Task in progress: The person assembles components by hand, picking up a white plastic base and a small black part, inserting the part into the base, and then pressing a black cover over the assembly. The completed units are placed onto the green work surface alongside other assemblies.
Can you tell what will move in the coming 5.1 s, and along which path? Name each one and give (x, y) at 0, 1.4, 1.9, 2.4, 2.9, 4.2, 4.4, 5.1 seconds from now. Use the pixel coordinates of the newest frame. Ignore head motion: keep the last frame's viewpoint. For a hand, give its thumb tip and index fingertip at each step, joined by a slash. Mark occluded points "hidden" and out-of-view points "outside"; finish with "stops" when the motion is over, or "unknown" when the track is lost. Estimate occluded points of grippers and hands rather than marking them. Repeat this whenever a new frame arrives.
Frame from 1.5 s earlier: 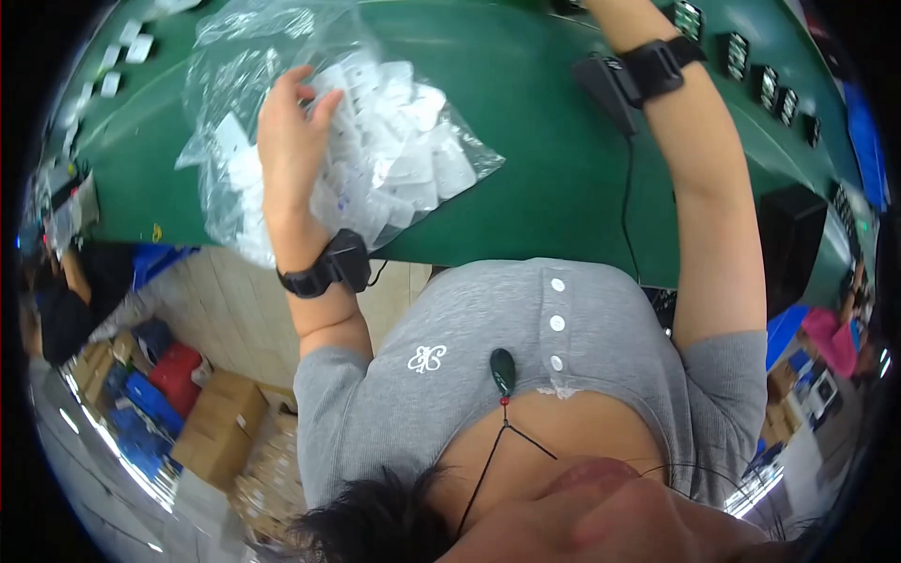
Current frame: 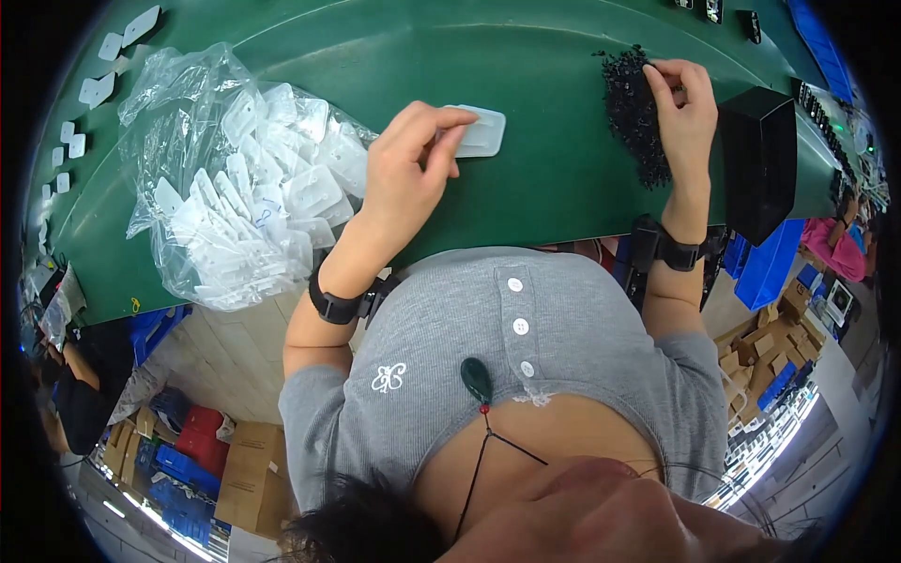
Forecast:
white translucent plastic base: (473, 131) (489, 94) (494, 90) (485, 100) (435, 87) hidden hidden hidden
small black pin: hidden (494, 105) (485, 102) (456, 92) (429, 83) hidden hidden hidden
left hand: (456, 129)/(469, 122) (469, 112)/(462, 81) (479, 110)/(475, 111) (473, 110)/(464, 112) (403, 68)/(398, 61) (408, 107)/(428, 61) (406, 113)/(432, 67) (406, 119)/(436, 72)
right hand: (650, 68)/(657, 63) (506, 109)/(514, 105) (496, 106)/(505, 105) (487, 109)/(503, 92) outside (495, 88)/(473, 52) (491, 91)/(467, 57) (489, 102)/(459, 71)

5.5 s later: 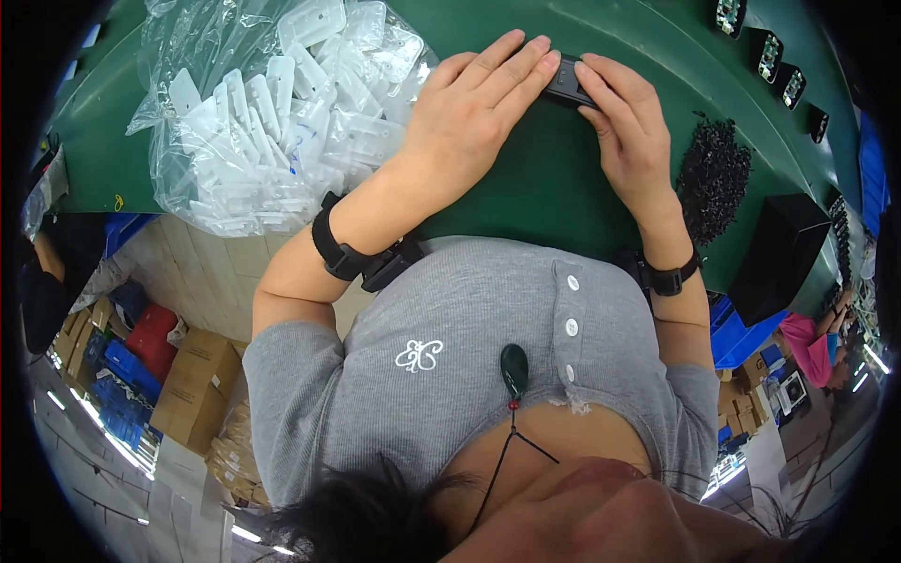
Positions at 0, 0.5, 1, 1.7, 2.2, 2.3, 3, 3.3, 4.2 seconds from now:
black plastic cover: (567, 82) (578, 42) hidden hidden hidden hidden hidden hidden hidden
white translucent plastic base: hidden hidden hidden (442, 48) (536, 113) (548, 119) (593, 105) (594, 97) (595, 108)
left hand: (510, 99)/(551, 60) (571, 89)/(545, 46) (327, 12)/outside (430, 67)/(431, 28) (525, 114)/(542, 95) (540, 122)/(553, 120) (577, 109)/(590, 90) (570, 104)/(581, 89) (584, 110)/(582, 105)
right hand: (586, 102)/(579, 65) (588, 82)/(608, 22) outside (748, 131)/(752, 120) (699, 116)/(701, 109) (690, 118)/(689, 105) (607, 115)/(608, 103) (605, 115)/(612, 110) (602, 115)/(630, 100)

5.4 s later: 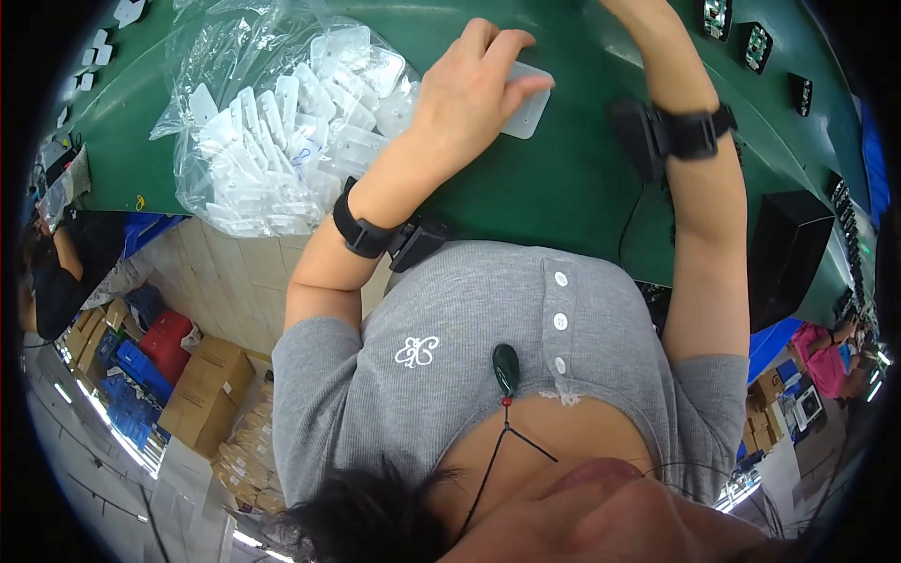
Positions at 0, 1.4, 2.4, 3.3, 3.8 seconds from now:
white translucent plastic base: (524, 100) hidden hidden outside hidden
left hand: (541, 86)/(526, 47) (488, 116)/(540, 89) (498, 97)/(544, 85) (287, 81)/(272, 60) (315, 104)/(281, 82)
right hand: outside (568, 129)/(559, 107) (566, 133)/(557, 109) outside outside

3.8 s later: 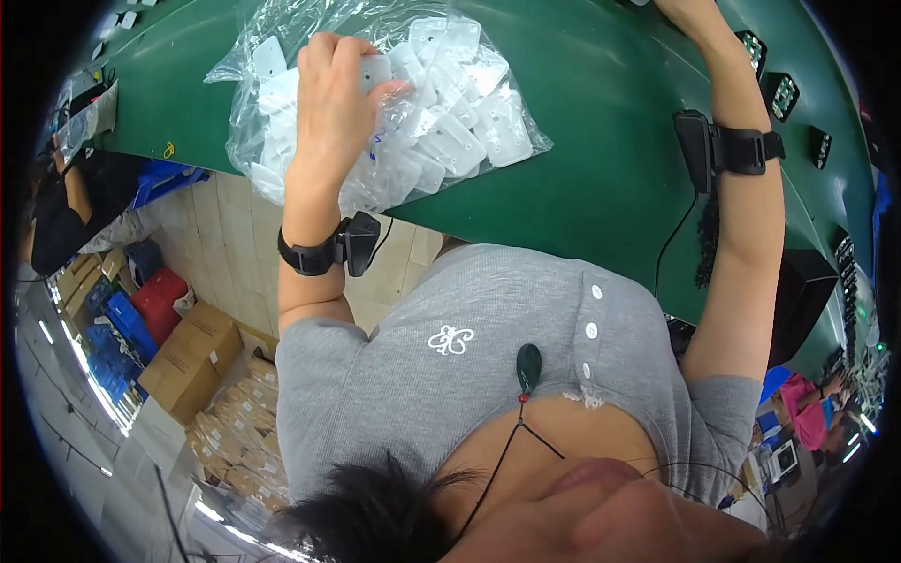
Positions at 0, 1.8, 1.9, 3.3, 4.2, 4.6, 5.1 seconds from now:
white translucent plastic base: (369, 75) (642, 169) (643, 163) (639, 141) (641, 141) (642, 156) (636, 168)
left hand: (397, 78)/(372, 45) (632, 157)/(651, 154) (634, 157)/(654, 155) (624, 145)/(633, 130) (630, 149)/(619, 146) (630, 154)/(624, 154) (628, 167)/(624, 163)
right hand: outside (673, 170)/(692, 137) (665, 171)/(686, 134) (645, 161)/(651, 155) (633, 157)/(642, 159) (635, 163)/(660, 151) (628, 175)/(639, 176)

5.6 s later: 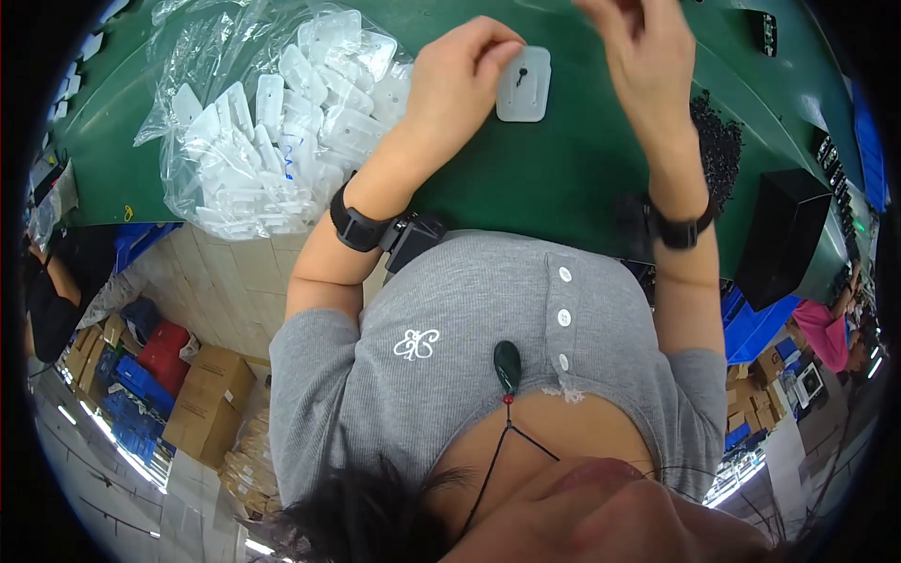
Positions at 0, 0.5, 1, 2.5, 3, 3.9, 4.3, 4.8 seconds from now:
white translucent plastic base: (522, 84) (543, 90) (562, 91) outside outside hidden hidden hidden
small black pin: (521, 75) (545, 79) (571, 85) hidden hidden hidden hidden hidden
black plastic cover: hidden hidden (603, 67) hidden outside hidden hidden hidden
white translucent plastic base: hidden hidden hidden hidden (348, 55) (534, 90) (592, 94) (585, 104)
left hand: (512, 42)/(513, 37) (547, 135)/(547, 75) (519, 93)/(551, 58) (296, 76)/(277, 53) (371, 75)/(334, 25) (520, 111)/(526, 76) (583, 117)/(593, 109) (572, 109)/(585, 105)
right hand: (583, 3)/outside outside (621, 94)/(631, 51) unknown

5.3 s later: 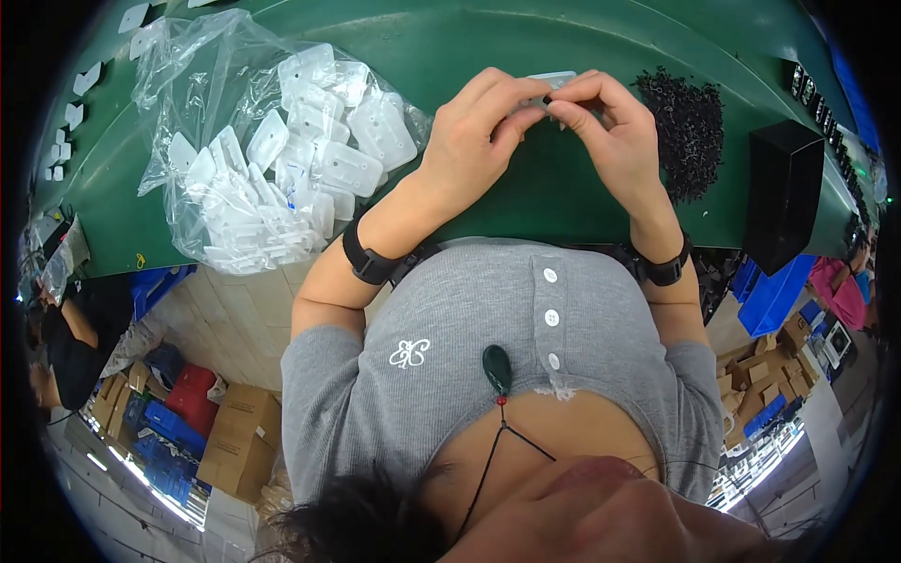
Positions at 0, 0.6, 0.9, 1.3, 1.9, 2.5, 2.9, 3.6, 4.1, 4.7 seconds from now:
white translucent plastic base: (545, 86) (527, 89) (537, 77) (534, 76) (537, 81) (485, 101) (510, 84) (517, 93) (521, 88) (526, 82)
small black pin: (548, 100) (531, 97) (532, 86) (526, 84) (518, 83) (484, 97) (510, 84) (521, 94) hidden hidden
black plastic cover: hidden hidden hidden hidden hidden hidden (624, 45) (602, 118) (520, 93) (515, 62)
left hand: (530, 104)/(542, 90) (514, 96)/(528, 88) (513, 91)/(515, 63) (518, 95)/(514, 85) (503, 82)/(506, 88) (514, 124)/(463, 57) (480, 109)/(501, 68) (488, 107)/(516, 73) (454, 110)/(494, 76) (510, 98)/(492, 65)
right hand: (553, 107)/(553, 100) (541, 104)/(537, 92) (547, 97)/(549, 92) (535, 91)/(540, 91) (530, 90)/(543, 77) outside (612, 40)/(626, 5) (609, 136)/(621, 103) (531, 114)/(516, 79) (529, 85)/(538, 29)

